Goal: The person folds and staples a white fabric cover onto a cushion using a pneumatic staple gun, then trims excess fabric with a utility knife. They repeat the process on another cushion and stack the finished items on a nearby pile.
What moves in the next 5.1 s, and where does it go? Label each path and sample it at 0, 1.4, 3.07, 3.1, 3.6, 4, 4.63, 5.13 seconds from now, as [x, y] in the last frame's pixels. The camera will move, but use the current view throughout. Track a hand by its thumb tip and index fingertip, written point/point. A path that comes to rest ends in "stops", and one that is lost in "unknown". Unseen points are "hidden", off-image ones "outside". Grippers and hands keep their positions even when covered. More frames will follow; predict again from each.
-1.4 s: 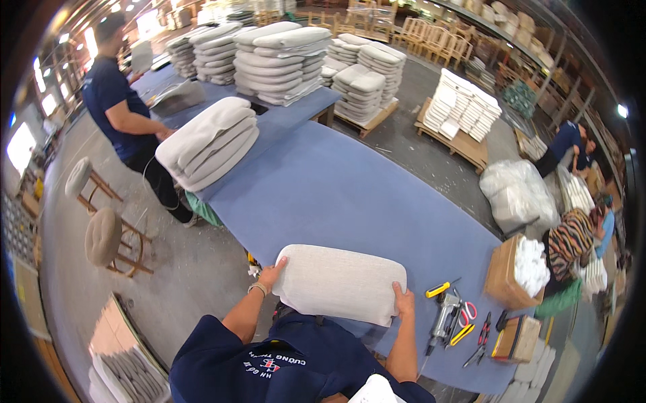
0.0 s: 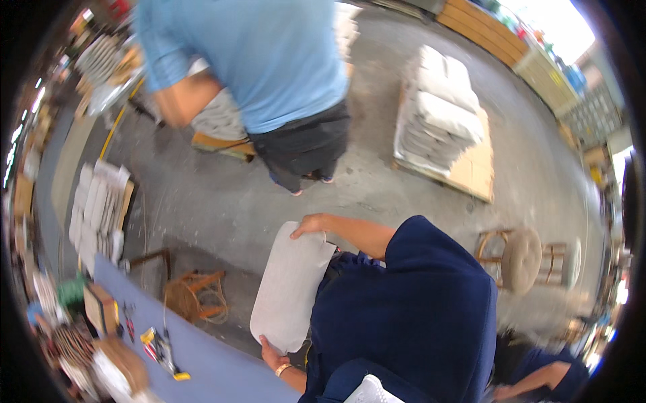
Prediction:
light grey fabric-covered cushion: [291, 287] [423, 230] [490, 100] [484, 103] [465, 115] [465, 115] hidden hidden
left hand: [260, 335]/[269, 333] [418, 173]/[413, 176] [389, 150]/[382, 156] [390, 148]/[384, 154] [412, 151]/[407, 152] [430, 156]/[425, 156] [410, 251]/[410, 249] [473, 355]/[468, 356]
right hand: [290, 239]/[299, 235] [454, 272]/[448, 271] [502, 124]/[499, 128] [496, 127]/[493, 132] [446, 233]/[442, 237] [425, 221]/[423, 228] [370, 279]/[366, 280] [326, 363]/[326, 364]

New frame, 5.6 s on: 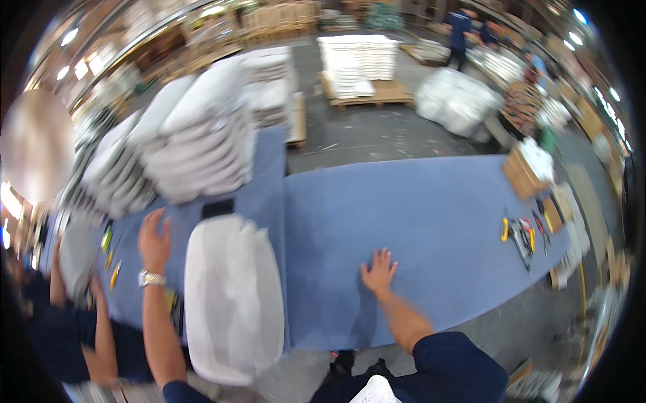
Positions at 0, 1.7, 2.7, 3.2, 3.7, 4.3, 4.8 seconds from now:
light grey fabric-covered cushion: [207, 93] [260, 100] [425, 211] [409, 226] [449, 277] [421, 279] [417, 278]
left hand: [165, 222]/[160, 210] [186, 56]/[171, 39] [467, 187]/[454, 153] [422, 257]/[405, 240] [447, 315]/[441, 294] [416, 315]/[394, 287] [417, 314]/[393, 286]
right hand: [366, 267]/[378, 252] [348, 266]/[361, 250] [441, 357]/[435, 357] [428, 386]/[426, 386] [536, 250]/[532, 234] [334, 296]/[321, 263] [357, 295]/[337, 269]

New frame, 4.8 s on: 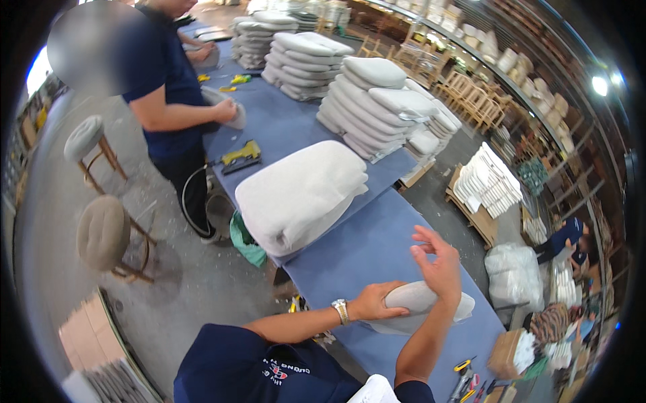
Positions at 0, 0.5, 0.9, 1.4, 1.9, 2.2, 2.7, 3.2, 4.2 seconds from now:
light grey fabric-covered cushion: [416, 304] [415, 331] [421, 335] [445, 338] [431, 332] [431, 340] [430, 334] stops
left hand: [405, 314]/[408, 286] [385, 342]/[389, 316] [390, 337]/[397, 317] [437, 339]/[435, 314] [417, 316]/[407, 303] [413, 338]/[406, 310] outside/[520, 377] unknown
right hand: [412, 250]/[418, 228] [464, 299]/[470, 279] [464, 318]/[472, 299] [437, 290]/[439, 267] [437, 273]/[440, 252] [445, 217]/[448, 200] [415, 238]/[414, 224] [426, 238]/[425, 225] [438, 238]/[436, 226]

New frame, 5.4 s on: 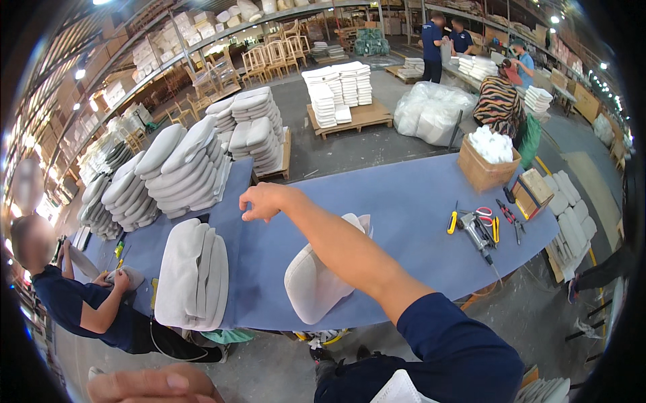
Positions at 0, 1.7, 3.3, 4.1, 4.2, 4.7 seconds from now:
right hand: [246, 220]/[247, 211] [247, 214]/[247, 205] [233, 228]/[235, 219] [238, 223]/[237, 213] [246, 216]/[245, 206] [279, 185]/[279, 180]

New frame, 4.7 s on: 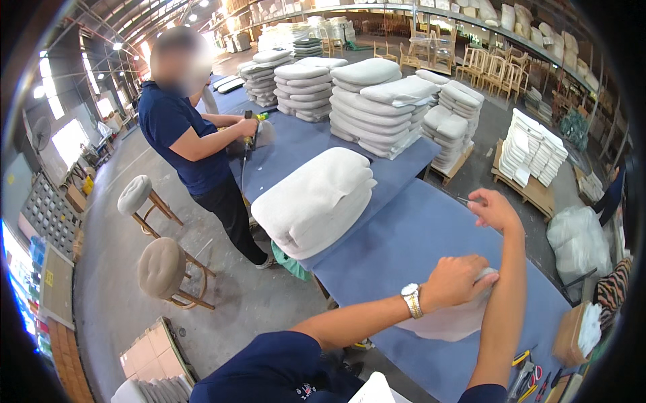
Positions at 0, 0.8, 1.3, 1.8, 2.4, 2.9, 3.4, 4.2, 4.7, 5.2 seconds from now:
light grey fabric-covered cushion: [449, 307] [433, 292] [451, 309] [399, 294] [463, 303] [478, 307] [471, 300] [417, 324] [421, 315] [440, 311]
left hand: [491, 278]/[483, 268] [426, 248]/[423, 244] [437, 274]/[431, 268] [355, 229]/[369, 239] [452, 306]/[434, 276] [486, 298]/[482, 268] [477, 282]/[462, 260] [426, 307]/[410, 290] [441, 300]/[422, 288] [441, 301]/[439, 282]
right hand: [470, 206]/[471, 200] [441, 239]/[441, 220] [507, 296]/[470, 284] [445, 312]/[444, 283] [511, 269]/[492, 266] [490, 294]/[489, 260] [498, 250]/[481, 250] [431, 310]/[429, 287] [439, 288]/[432, 286] [461, 292]/[452, 284]

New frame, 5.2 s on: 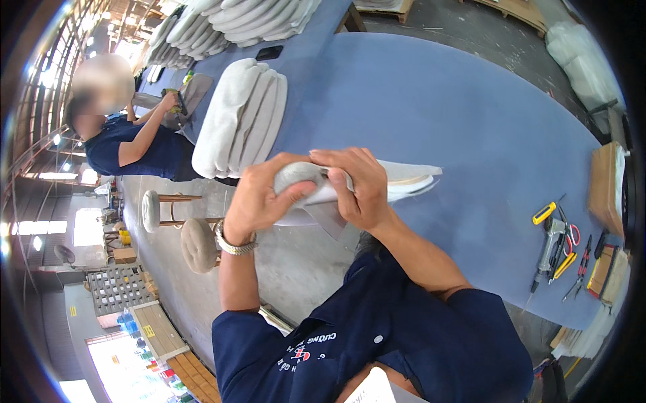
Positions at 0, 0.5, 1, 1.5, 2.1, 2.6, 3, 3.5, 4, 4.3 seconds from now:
light grey fabric-covered cushion: [338, 189] [319, 210] [348, 209] [380, 189] [353, 193] [381, 177] [328, 193] [305, 225] [314, 243] [322, 235]
left hand: [312, 184]/[305, 161] [199, 221]/[231, 216] [253, 248]/[279, 246] [369, 176]/[354, 123] [322, 178]/[322, 151] [371, 180]/[356, 145] [273, 210]/[274, 170] [214, 247]/[222, 212] [216, 284]/[223, 246] [293, 250]/[304, 198]
right hand: [327, 167]/[316, 158] [438, 164]/[422, 160] [426, 115]/[388, 137] [458, 126]/[391, 106] [346, 142]/[356, 102] [364, 149]/[397, 115] [377, 135]/[358, 150] [399, 191]/[392, 194] [402, 180]/[386, 179] [344, 261]/[329, 229]

